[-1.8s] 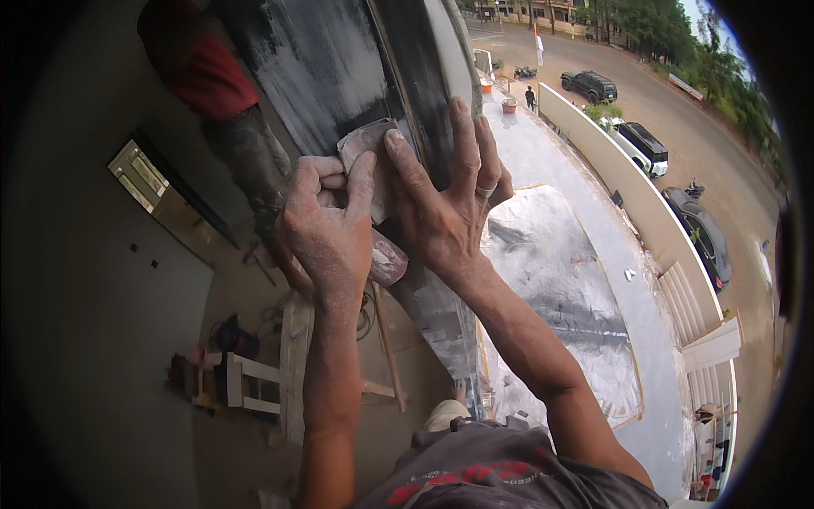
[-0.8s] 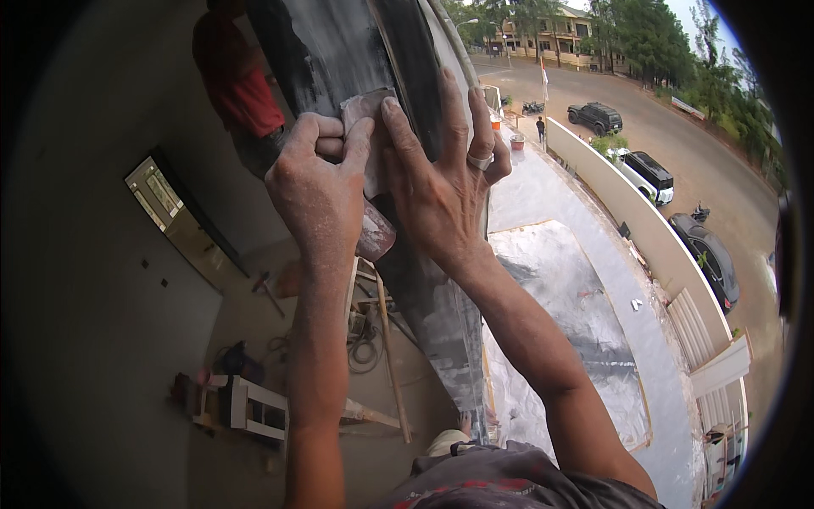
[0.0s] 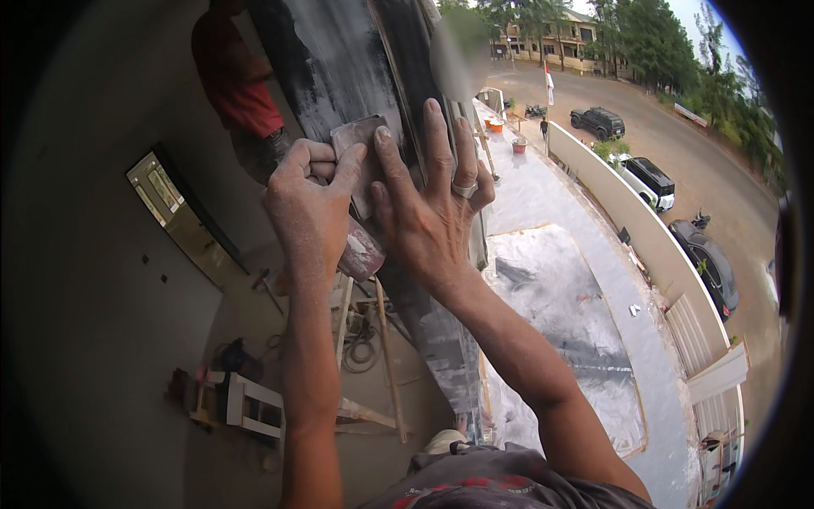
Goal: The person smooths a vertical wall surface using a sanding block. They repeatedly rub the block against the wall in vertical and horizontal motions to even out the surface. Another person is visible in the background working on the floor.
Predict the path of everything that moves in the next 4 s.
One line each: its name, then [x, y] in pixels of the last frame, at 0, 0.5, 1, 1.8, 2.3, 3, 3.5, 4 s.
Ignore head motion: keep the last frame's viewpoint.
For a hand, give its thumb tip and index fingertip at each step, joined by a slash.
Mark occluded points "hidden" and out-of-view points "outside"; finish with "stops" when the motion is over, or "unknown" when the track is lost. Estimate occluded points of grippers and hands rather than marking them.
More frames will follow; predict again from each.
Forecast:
folded sandpaper piece: [362, 159] [367, 154] [283, 41] [408, 273] [421, 265] [327, 94] [408, 211] outside
rolled reddish sandpaper: [359, 251] [360, 248] [289, 139] [434, 337] [433, 361] [417, 375] [396, 392] [408, 329]
left hand: [357, 151]/[339, 163] [356, 146]/[338, 160] [284, 32]/[263, 54] [381, 279]/[383, 271] [412, 288]/[418, 280] [396, 309]/[410, 306] [368, 333]/[374, 328] [411, 263]/[377, 244]
right hand: [383, 189]/[387, 146] [390, 181]/[389, 136] [308, 66]/[311, 17] [455, 289]/[458, 240] [447, 267]/[428, 236] [368, 125]/[317, 98] [440, 246]/[404, 245] [360, 60]/outside

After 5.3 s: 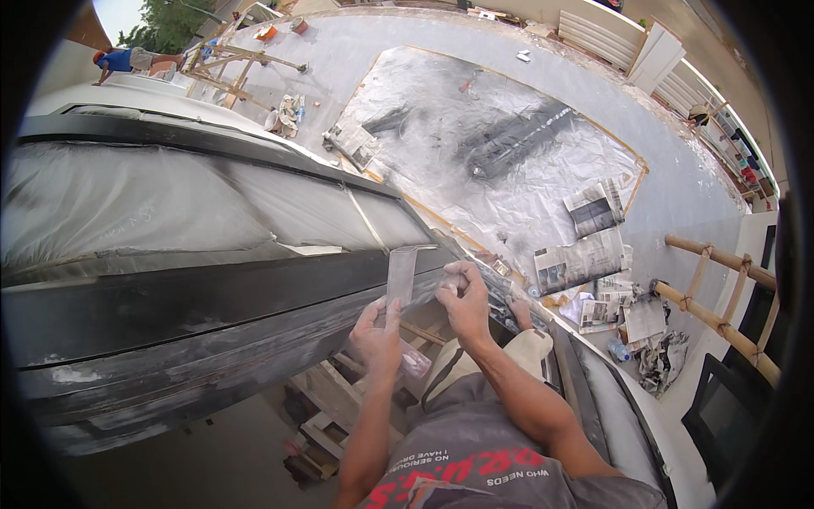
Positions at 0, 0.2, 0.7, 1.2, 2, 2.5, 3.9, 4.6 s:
folded sandpaper piece: [401, 277] [418, 279] [444, 267] [444, 271] [458, 295] [456, 279] [335, 322] [75, 380]
rolled reddish sandpaper: [411, 360] [425, 355] [416, 336] [426, 343] [440, 361] [427, 346] [358, 400] [219, 442]
left hand: [396, 302]/[389, 299] [420, 294]/[413, 289] [427, 286]/[424, 278] [432, 290]/[417, 278] [447, 303]/[446, 304] [441, 293]/[440, 285] [331, 339]/[310, 325] [161, 388]/[123, 405]
right hand: [437, 291]/[444, 270] [455, 296]/[456, 254] [465, 286]/[466, 250] [473, 292]/[482, 264] [457, 291]/[468, 272] [465, 290]/[460, 253] [348, 319]/[351, 306] [74, 394]/[72, 363]

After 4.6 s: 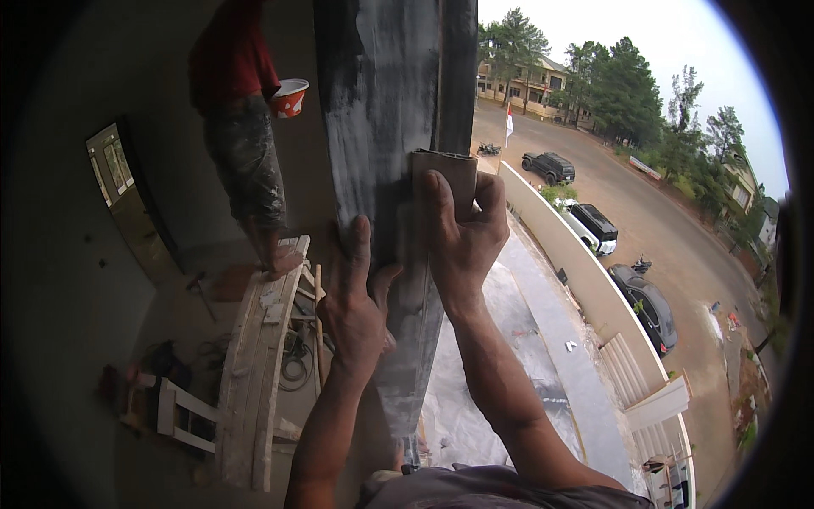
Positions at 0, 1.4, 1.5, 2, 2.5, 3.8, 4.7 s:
folded sandpaper piece: [446, 182] [440, 300] [436, 305] [435, 316] [449, 291] [439, 182] [448, 152]
rolled reddish sandpaper: [385, 340] [418, 372] [416, 373] [412, 370] [424, 386] [394, 462] [396, 470]
left hand: [400, 267]/[360, 219] [417, 287]/[414, 261] [418, 291]/[416, 265] [417, 293]/[417, 269] [435, 308]/[424, 302] [408, 411]/[393, 388] [411, 423]/[402, 405]
right hand: [434, 176]/[456, 182] [437, 286]/[448, 269] [439, 286]/[448, 274] [434, 294]/[441, 267] [442, 273]/[438, 272] [416, 169]/[438, 170] [423, 140]/[455, 155]

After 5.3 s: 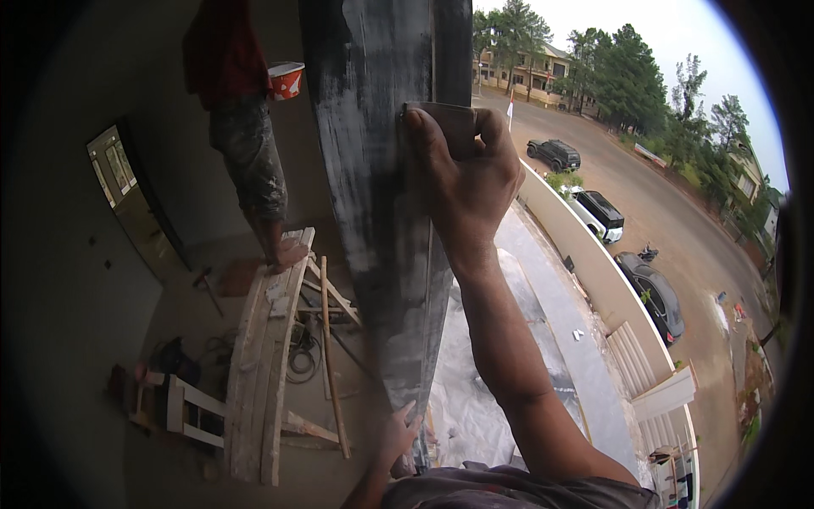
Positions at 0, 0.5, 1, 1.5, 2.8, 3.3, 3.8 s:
folded sandpaper piece: [443, 131] [440, 177] [443, 124] outside hidden outside outside
left hand: [421, 418]/[413, 402] [418, 420]/[410, 403] [416, 422]/[409, 405] [425, 412]/[416, 395] [421, 405]/[411, 387] [420, 404]/[410, 387] [434, 400]/[422, 385]
right hand: [418, 126]/[452, 137] [414, 161]/[444, 171] [417, 116]/[448, 130] outside outside outside outside

